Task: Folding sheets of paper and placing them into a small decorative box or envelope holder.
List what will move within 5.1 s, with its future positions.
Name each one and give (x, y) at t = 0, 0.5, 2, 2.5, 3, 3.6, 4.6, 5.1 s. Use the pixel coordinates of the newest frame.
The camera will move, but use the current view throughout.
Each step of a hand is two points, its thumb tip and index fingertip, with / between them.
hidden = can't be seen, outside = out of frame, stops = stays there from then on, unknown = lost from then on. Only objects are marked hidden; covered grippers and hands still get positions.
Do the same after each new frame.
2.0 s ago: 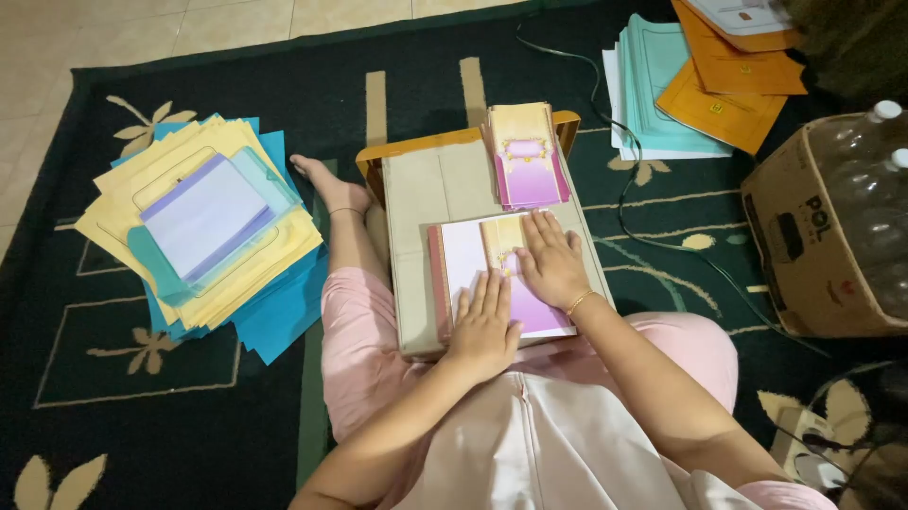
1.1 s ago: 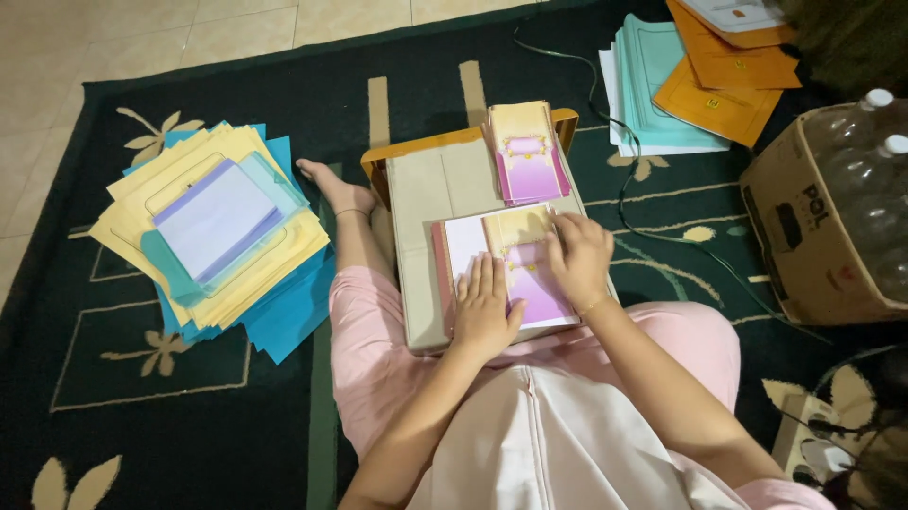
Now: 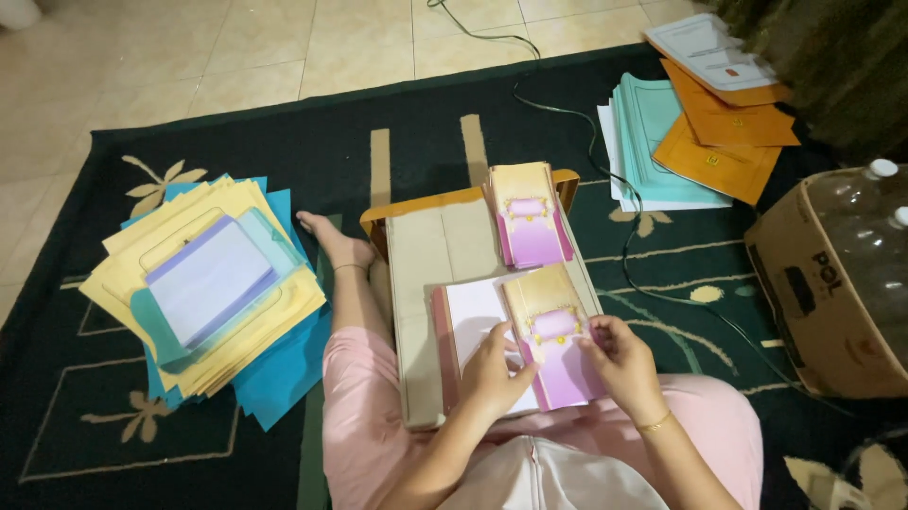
pink and yellow printed paper sheet: (555, 336) (524, 220) (519, 215) (524, 216) (516, 211) stops
pink and yellow printed paper sheet: (485, 315) (485, 315) (485, 315) (520, 331) (504, 353) (488, 366) (483, 365) (479, 364)
left hand: (534, 368)/(507, 324) (511, 256)/(491, 232) (522, 252)/(490, 229) (495, 313)/(458, 283) (485, 333)/(442, 297) (476, 329)/(454, 299) stops
right hand: (579, 345)/(586, 327) (543, 231)/(552, 220) (548, 232)/(552, 217) (558, 221)/(560, 220) (536, 302)/(533, 292) (490, 312)/(491, 281) (486, 289)/(490, 259) (515, 353)/(512, 316)

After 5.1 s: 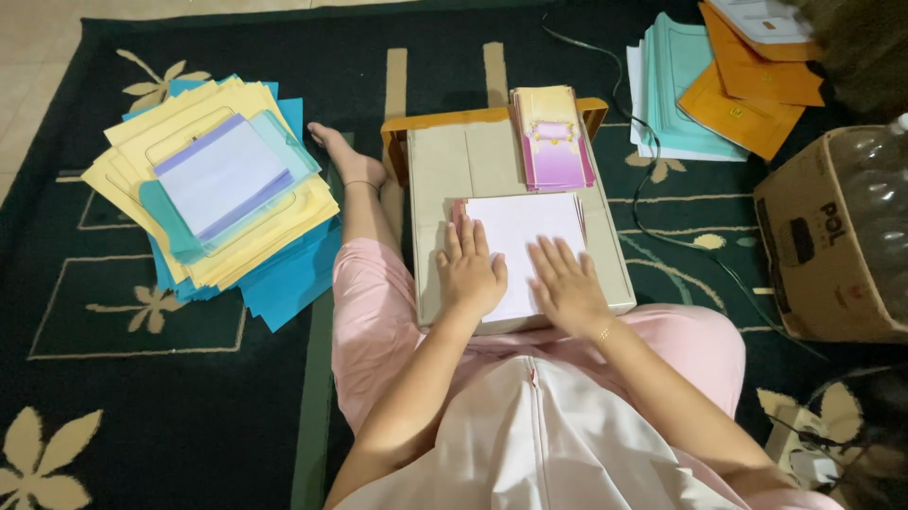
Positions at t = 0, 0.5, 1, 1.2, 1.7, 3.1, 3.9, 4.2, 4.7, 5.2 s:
left hand: (499, 258)/(477, 225) (497, 256)/(475, 225) (500, 255)/(477, 223) (499, 254)/(476, 223) (501, 255)/(476, 222) (531, 254)/(511, 222) (527, 255)/(512, 222) (528, 255)/(515, 222) (521, 235)/(496, 204) (519, 238)/(502, 205)
right hand: (534, 281)/(532, 247) (528, 263)/(527, 231) (515, 226)/(518, 199) (514, 235)/(517, 205) (518, 257)/(520, 227) (581, 215)/(572, 192) (543, 281)/(545, 246) (538, 240)/(541, 208) stops

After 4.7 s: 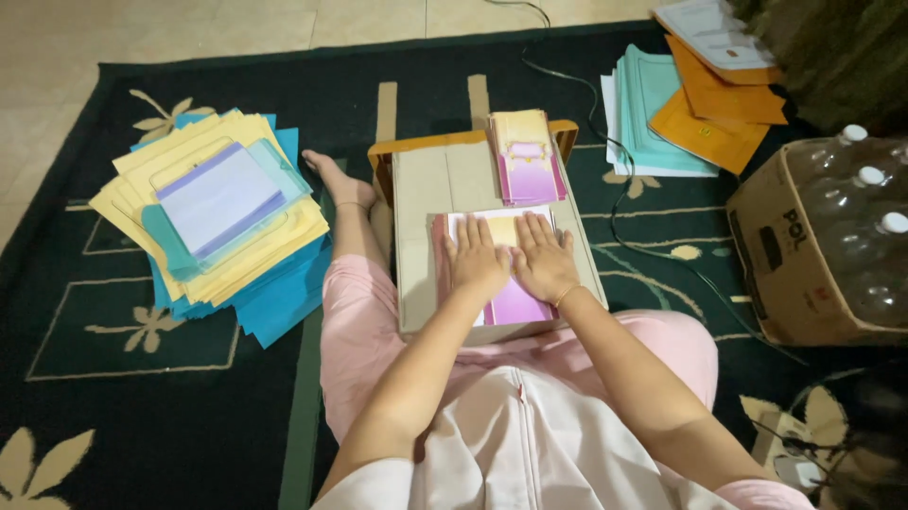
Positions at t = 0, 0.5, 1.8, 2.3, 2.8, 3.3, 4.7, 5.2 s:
left hand: (503, 249)/(481, 221) (502, 252)/(486, 222) (505, 300)/(496, 264) (510, 294)/(498, 260) (499, 239)/(480, 213) (502, 278)/(492, 245) (508, 309)/(502, 272) (489, 279)/(468, 268)
right hand: (516, 249)/(521, 221) (517, 251)/(521, 223) (514, 254)/(520, 224) (514, 254)/(520, 225) (513, 254)/(520, 225) (513, 255)/(520, 226) (520, 249)/(523, 228) (543, 277)/(550, 268)

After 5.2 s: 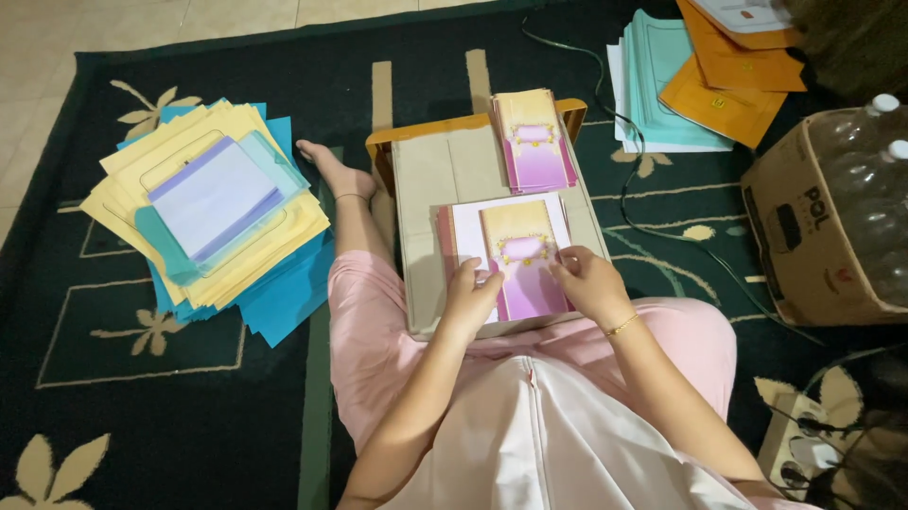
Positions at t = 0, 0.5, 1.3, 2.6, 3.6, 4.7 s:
pink and yellow printed paper sheet: (524, 259) (533, 249) (527, 149) (531, 139) stops
left hand: (498, 273)/(475, 261) (501, 275)/(499, 257) (508, 177)/(495, 166) (484, 262)/(472, 231) stops
right hand: (556, 270)/(562, 258) (558, 270)/(574, 247) (546, 191)/(557, 171) (521, 331)/(512, 285) (513, 281)/(513, 248) (501, 234)/(503, 207)

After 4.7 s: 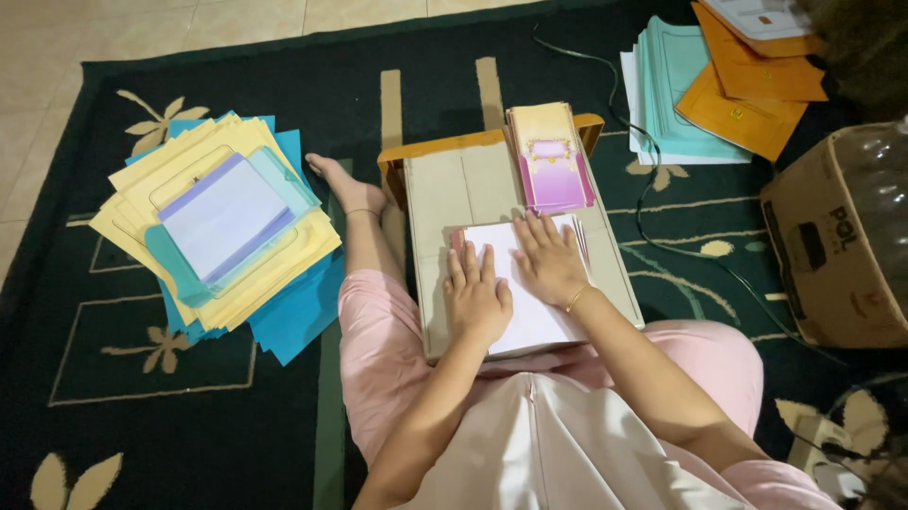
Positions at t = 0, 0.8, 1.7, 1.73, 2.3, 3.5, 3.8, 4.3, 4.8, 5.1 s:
left hand: (504, 283)/(488, 249) (504, 283)/(488, 250) (504, 282)/(487, 249) (504, 282)/(487, 249) (504, 280)/(487, 246) (504, 280)/(488, 246) (500, 280)/(474, 243) (455, 281)/(442, 265) (525, 284)/(511, 244) (524, 285)/(507, 249)
right hand: (517, 251)/(518, 222) (517, 245)/(522, 217) (523, 262)/(526, 230) (525, 272)/(528, 239) (519, 240)/(524, 211) (536, 313)/(533, 276) (521, 245)/(527, 214) (530, 293)/(541, 254) (586, 261)/(575, 235) (531, 286)/(537, 252)

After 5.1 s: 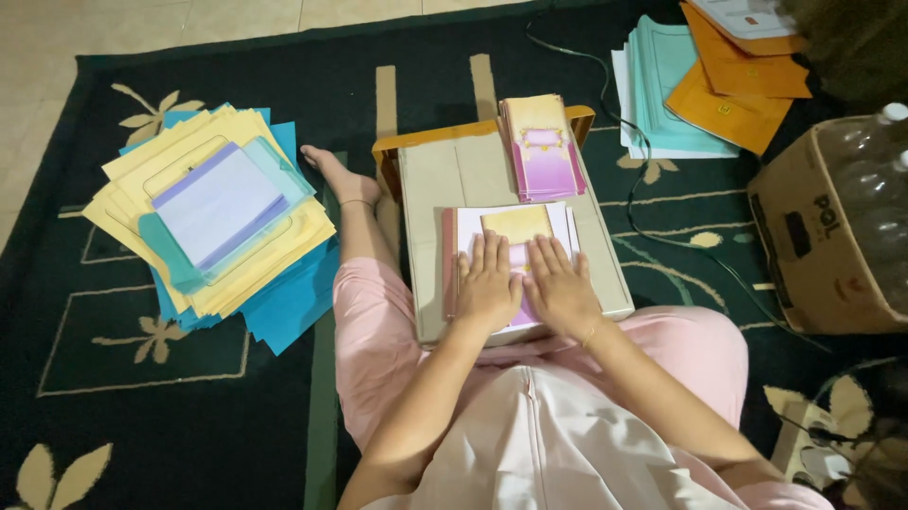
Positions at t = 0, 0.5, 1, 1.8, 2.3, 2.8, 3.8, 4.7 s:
left hand: (519, 277)/(502, 242) (515, 276)/(500, 242) (515, 274)/(499, 240) (519, 318)/(500, 280) (508, 265)/(487, 234) (502, 236)/(482, 207) (518, 297)/(503, 261) (514, 299)/(502, 263)
right hand: (526, 278)/(531, 246) (530, 277)/(531, 244) (522, 248)/(523, 217) stops

